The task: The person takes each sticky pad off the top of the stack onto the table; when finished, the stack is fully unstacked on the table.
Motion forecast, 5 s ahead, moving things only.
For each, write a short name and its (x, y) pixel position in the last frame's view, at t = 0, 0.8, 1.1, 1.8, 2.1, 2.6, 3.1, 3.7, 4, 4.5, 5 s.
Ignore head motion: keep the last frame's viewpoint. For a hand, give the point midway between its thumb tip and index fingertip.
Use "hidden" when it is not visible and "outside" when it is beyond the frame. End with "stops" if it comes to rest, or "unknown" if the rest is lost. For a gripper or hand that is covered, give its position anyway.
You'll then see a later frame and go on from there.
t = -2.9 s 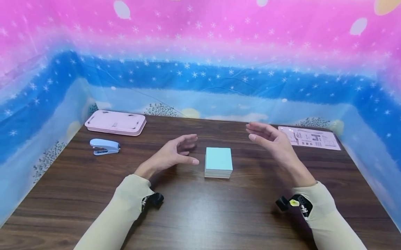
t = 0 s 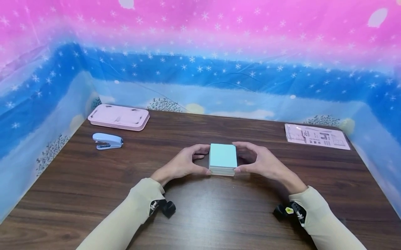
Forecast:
mint green sticky pad: (223, 156) (224, 155) (225, 155) (227, 152) (228, 152) (230, 150) (233, 142) (233, 126) (230, 120) (223, 112) (214, 108)
right hand: (229, 155) (230, 153) (231, 153) (233, 150) (234, 150) (236, 147) (239, 140) (239, 126) (235, 121) (228, 112) (218, 107)

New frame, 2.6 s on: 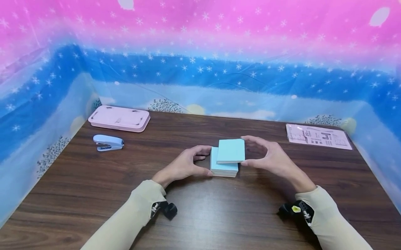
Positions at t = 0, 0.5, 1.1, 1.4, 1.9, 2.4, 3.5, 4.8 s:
mint green sticky pad: (231, 151) (235, 143) (234, 127) (231, 120) (224, 113) (215, 108) (199, 111) (192, 121)
right hand: (237, 148) (240, 141) (240, 127) (236, 121) (229, 113) (219, 108) (202, 109) (195, 119)

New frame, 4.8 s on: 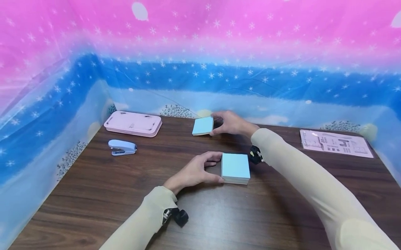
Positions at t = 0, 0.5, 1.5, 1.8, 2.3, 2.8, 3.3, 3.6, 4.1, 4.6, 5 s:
right hand: (206, 123) (207, 125) (231, 120) (238, 125) (241, 140) (243, 151) (241, 157) (240, 161) stops

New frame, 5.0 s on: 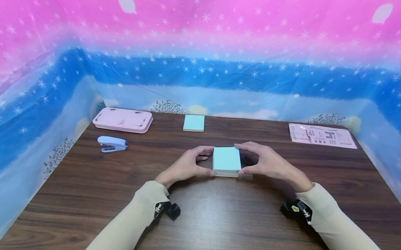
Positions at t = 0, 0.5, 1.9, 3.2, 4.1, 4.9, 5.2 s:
light blue sticky pad: (227, 159) (227, 158) (230, 154) (229, 129) (221, 124) (219, 127) (218, 127)
right hand: (231, 157) (232, 156) (235, 152) (233, 128) (223, 122) (222, 126) (221, 126)

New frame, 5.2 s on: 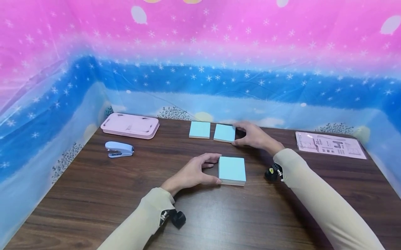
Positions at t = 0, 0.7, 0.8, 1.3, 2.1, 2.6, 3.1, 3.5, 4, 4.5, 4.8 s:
right hand: (227, 133) (238, 133) (239, 134) (242, 146) (241, 162) (239, 167) (238, 166) stops

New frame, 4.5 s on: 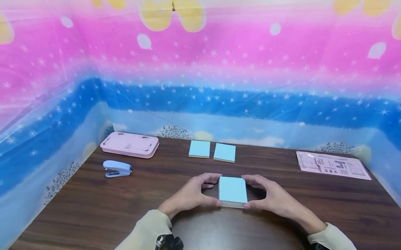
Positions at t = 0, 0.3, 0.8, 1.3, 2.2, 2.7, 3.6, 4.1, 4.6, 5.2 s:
light blue sticky pad: (233, 190) (233, 190) (234, 190) (235, 188) (244, 173) (253, 158) (255, 151) (252, 154) (250, 157) (250, 157)
right hand: (237, 186) (237, 186) (238, 185) (239, 183) (249, 170) (257, 158) (259, 150) (256, 152) (252, 155) (252, 155)

